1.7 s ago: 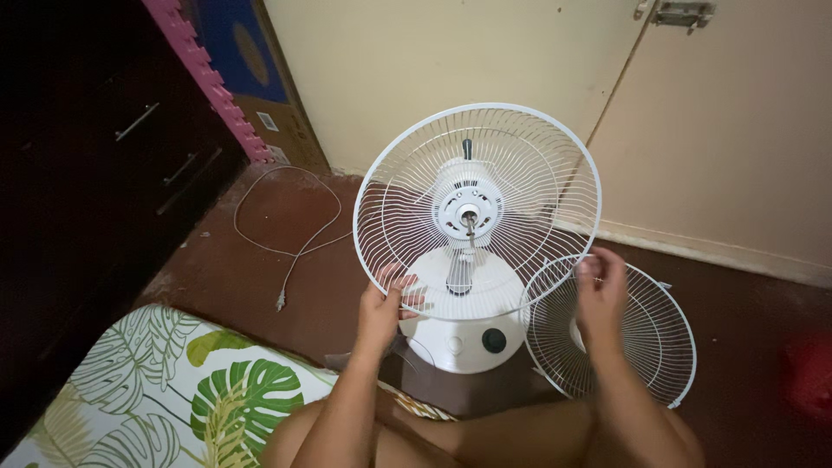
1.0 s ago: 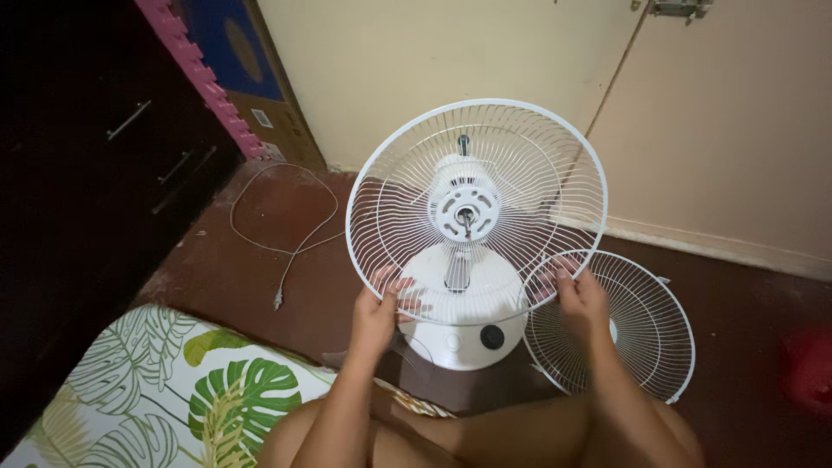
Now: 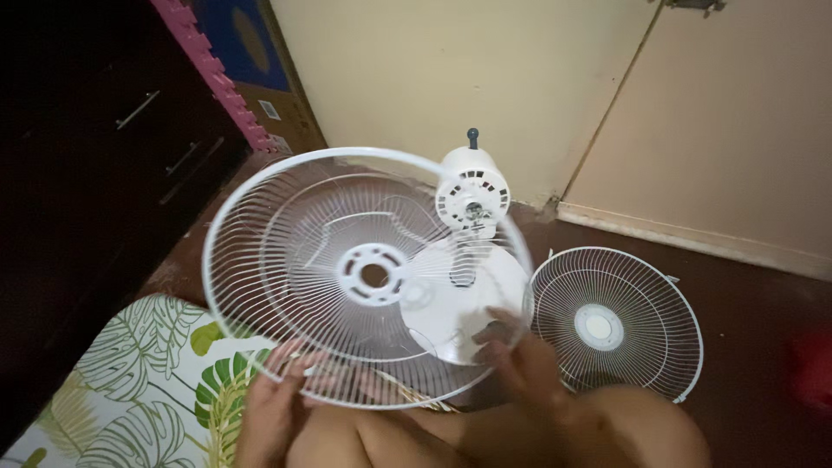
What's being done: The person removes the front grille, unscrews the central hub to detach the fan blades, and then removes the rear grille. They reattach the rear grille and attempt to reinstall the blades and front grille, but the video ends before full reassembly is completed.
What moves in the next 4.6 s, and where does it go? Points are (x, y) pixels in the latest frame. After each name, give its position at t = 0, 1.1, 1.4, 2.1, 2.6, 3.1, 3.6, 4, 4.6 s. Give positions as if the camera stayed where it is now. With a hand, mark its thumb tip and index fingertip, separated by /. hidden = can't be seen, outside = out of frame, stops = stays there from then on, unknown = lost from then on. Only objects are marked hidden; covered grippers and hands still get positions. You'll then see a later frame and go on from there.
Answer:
white wire rear fan grille with open hub: (373, 276) (375, 301) (377, 304) (375, 303) (375, 297) stops
left hand: (299, 363)/(307, 343) (319, 344)/(327, 337) (319, 347)/(326, 341) (312, 342)/(310, 326) (322, 341)/(325, 336) (322, 339)/(325, 336) (319, 341)/(315, 334) (321, 306)/(324, 293) (333, 333)/(340, 292)
right hand: (492, 342)/(490, 313) (434, 318)/(429, 322) (432, 320)/(429, 334) (432, 325)/(431, 335) (424, 321)/(429, 330) (421, 319)/(427, 333) (448, 308)/(453, 319) (525, 281)/(509, 282) (617, 316)/(597, 276)

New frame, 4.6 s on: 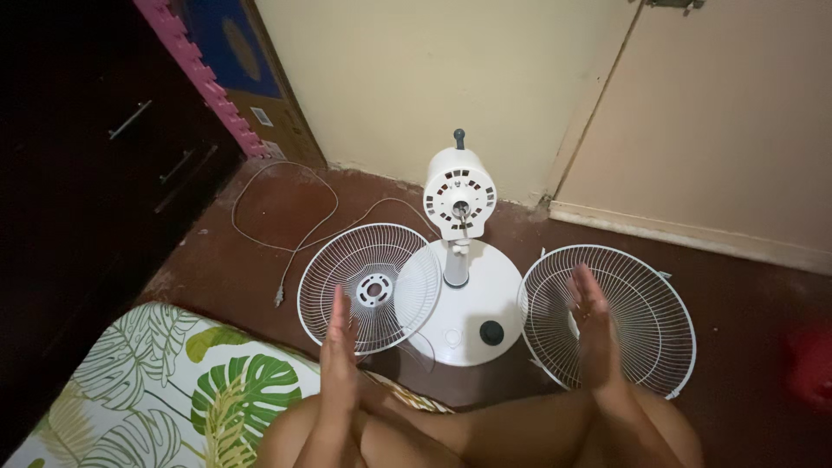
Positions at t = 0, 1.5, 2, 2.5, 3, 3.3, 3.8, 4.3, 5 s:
white wire rear fan grille with open hub: (372, 289) (372, 289) (369, 289) (360, 280) (325, 255) (353, 237) (444, 222) (464, 221) (459, 205)
left hand: (330, 326)/(336, 288) (303, 303)/(295, 313) (311, 314)/(316, 327) (296, 315)/(305, 322) (270, 303)/(284, 298) (288, 283)/(300, 275) (349, 286)/(354, 266) (373, 282)/(378, 263) (375, 265)/(378, 247)
right hand: (603, 303)/(585, 267) (430, 299)/(439, 315) (419, 310)/(418, 317) (417, 304)/(420, 303) (398, 297)/(407, 272) (447, 298)/(452, 281) (569, 272)/(560, 266) (575, 267)/(567, 258) (562, 243)/(555, 233)

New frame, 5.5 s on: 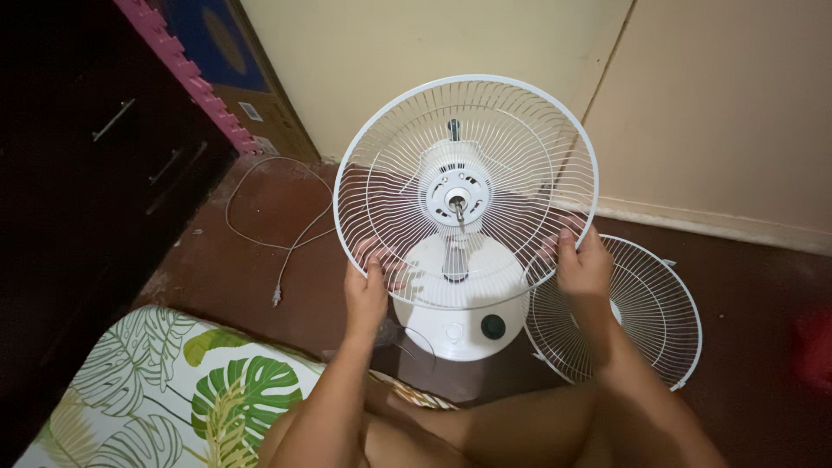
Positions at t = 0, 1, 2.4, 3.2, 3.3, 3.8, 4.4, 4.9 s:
white plastic grille lock nut: (454, 331) (454, 331) hidden hidden (450, 332) (462, 271) (457, 200) (455, 196)
left hand: (374, 257)/(375, 238) (386, 259)/(393, 248) stops
right hand: (565, 232)/(563, 222) (558, 229)/(556, 221) (457, 361)/(439, 349) (451, 340)/(450, 337) (449, 348)/(449, 344) (457, 286)/(456, 248) (451, 220)/(457, 184) (452, 215)/(457, 177)

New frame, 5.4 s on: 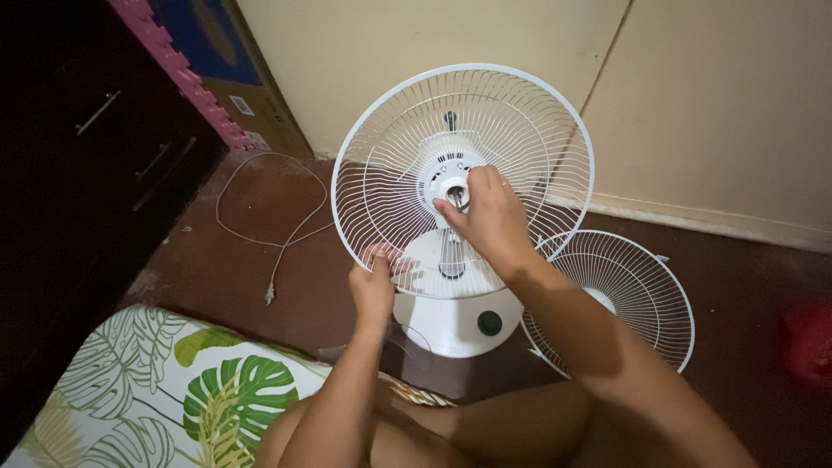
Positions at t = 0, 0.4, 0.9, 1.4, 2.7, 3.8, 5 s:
right hand: (437, 208)/(469, 190) (444, 220)/(457, 174) (444, 211)/(455, 182) (438, 217)/(460, 173) (466, 212)/(452, 187) (444, 224)/(471, 184) (465, 216)/(458, 180)

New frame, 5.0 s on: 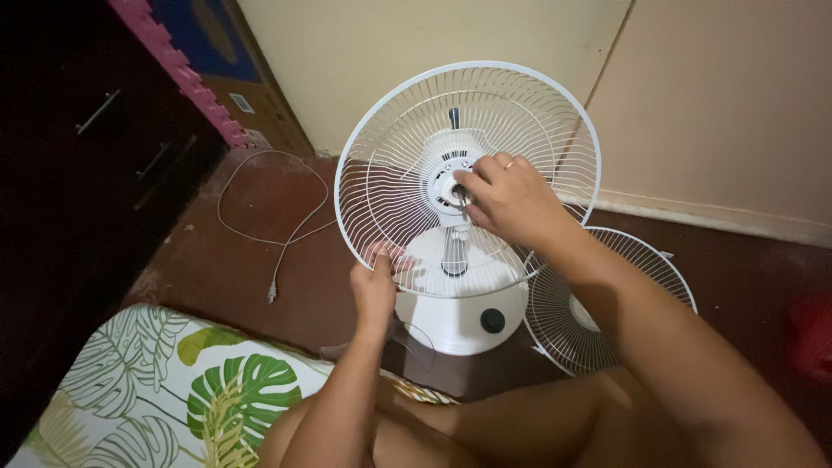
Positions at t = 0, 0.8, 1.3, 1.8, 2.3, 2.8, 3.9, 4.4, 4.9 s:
right hand: (467, 213)/(460, 176) (467, 212)/(450, 176) (448, 206)/(478, 195) (467, 214)/(445, 186) (453, 211)/(474, 182) (463, 209)/(462, 176) (447, 211)/(475, 183) (456, 210)/(476, 186) (458, 209)/(470, 169)

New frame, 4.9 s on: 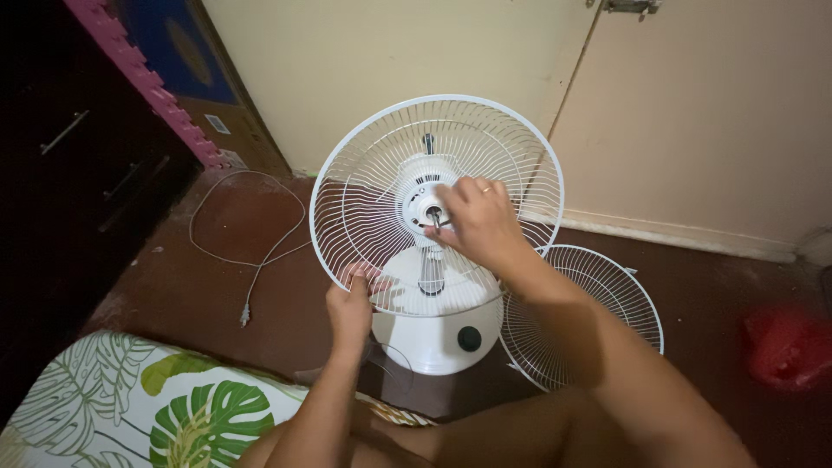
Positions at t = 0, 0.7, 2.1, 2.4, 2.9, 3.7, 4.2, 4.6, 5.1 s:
right hand: (430, 233)/(440, 196) (418, 230)/(444, 212) (427, 233)/(446, 211) (427, 232)/(446, 201) (422, 235)/(448, 216) (424, 234)/(448, 214) (441, 232)/(432, 203) (419, 229)/(448, 213) (445, 234)/(421, 209)

